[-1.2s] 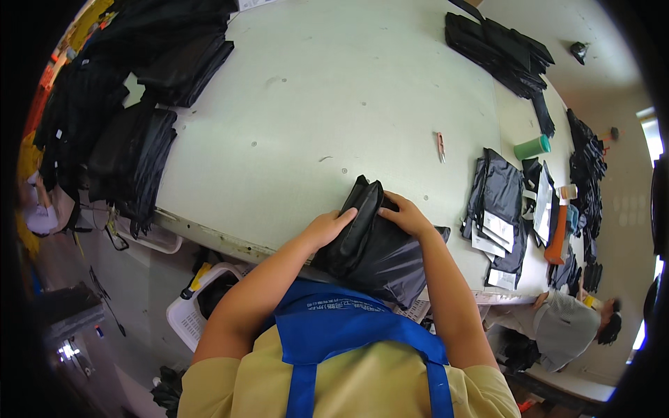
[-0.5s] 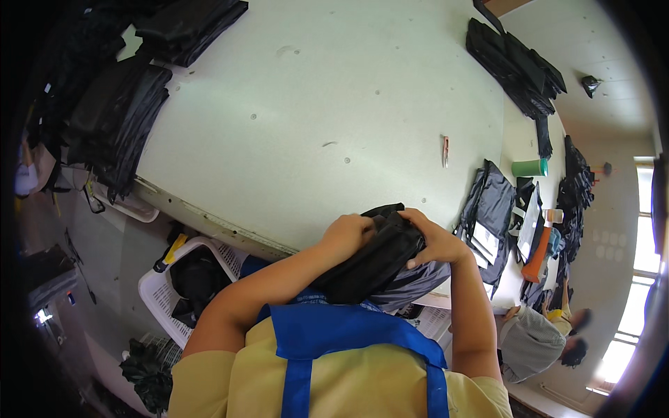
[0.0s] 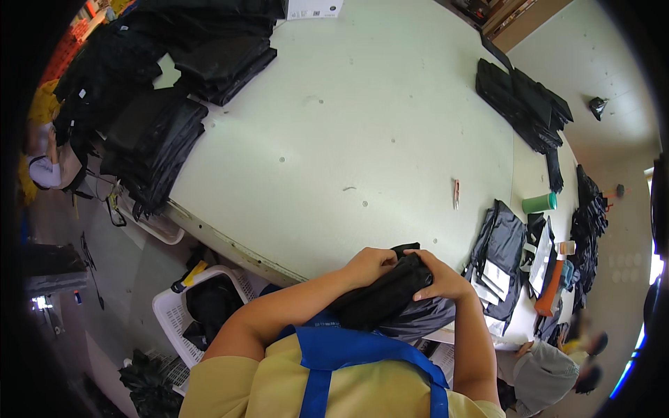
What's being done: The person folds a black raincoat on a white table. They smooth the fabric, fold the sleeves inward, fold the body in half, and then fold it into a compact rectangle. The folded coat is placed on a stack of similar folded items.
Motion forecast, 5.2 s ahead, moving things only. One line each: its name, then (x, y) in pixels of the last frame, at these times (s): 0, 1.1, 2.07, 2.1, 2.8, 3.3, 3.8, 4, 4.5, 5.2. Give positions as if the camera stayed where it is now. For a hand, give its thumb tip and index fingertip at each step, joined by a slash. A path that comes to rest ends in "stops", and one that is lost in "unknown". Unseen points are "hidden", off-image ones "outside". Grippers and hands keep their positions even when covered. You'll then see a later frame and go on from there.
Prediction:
folded black raincoat: (382, 291) (387, 289) (348, 272) (349, 272) (373, 264) (390, 266) (380, 270) (384, 267) (368, 261) (365, 264)
black fabric storage pouch: (418, 310) (417, 312) (385, 286) (385, 287) (400, 280) (411, 282) (408, 279) stops
left hand: (393, 266)/(393, 266) (389, 259)/(387, 256) (338, 255)/(338, 251) (337, 258)/(337, 255) (351, 245)/(350, 245) (353, 278)/(354, 275) (349, 299)/(351, 297) (351, 304)/(356, 299) (348, 301)/(345, 297) (342, 281)/(341, 277)
right hand: (412, 300)/(407, 254) (417, 278)/(420, 261) (368, 246)/(388, 235) (368, 245)/(388, 235) (345, 299)/(363, 261) (390, 280)/(411, 262) (383, 296)/(377, 280) (381, 292)/(379, 274) (356, 293)/(353, 284) (354, 284)/(363, 256)

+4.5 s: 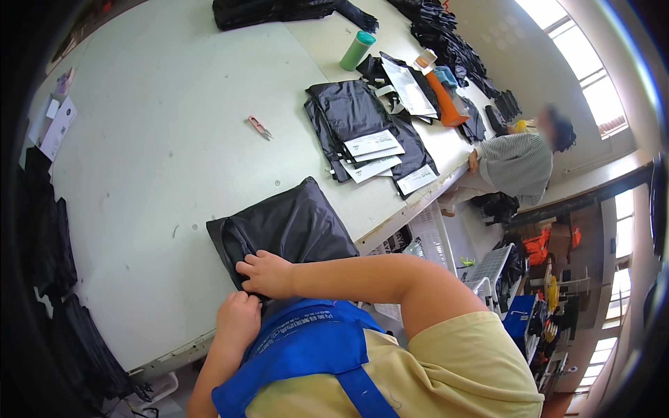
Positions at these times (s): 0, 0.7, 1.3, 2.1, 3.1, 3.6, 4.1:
folded black raincoat: (241, 261) (233, 272) hidden hidden hidden hidden hidden
black fabric storage pouch: (284, 238) (275, 245) (272, 247) (270, 244) (275, 253) stops
left hand: (259, 306)/(255, 306) (238, 299)/(234, 297) (226, 274)/(222, 271) (231, 262)/(227, 265) (253, 266)/(246, 264) (251, 286)/(246, 282) (235, 275)/(231, 263)
right hand: (261, 292)/(252, 288) (244, 294)/(224, 270) (240, 272)/(232, 239) (246, 275)/(235, 239) (274, 313)/(267, 311) (249, 270)/(247, 269) (259, 290)/(266, 257)

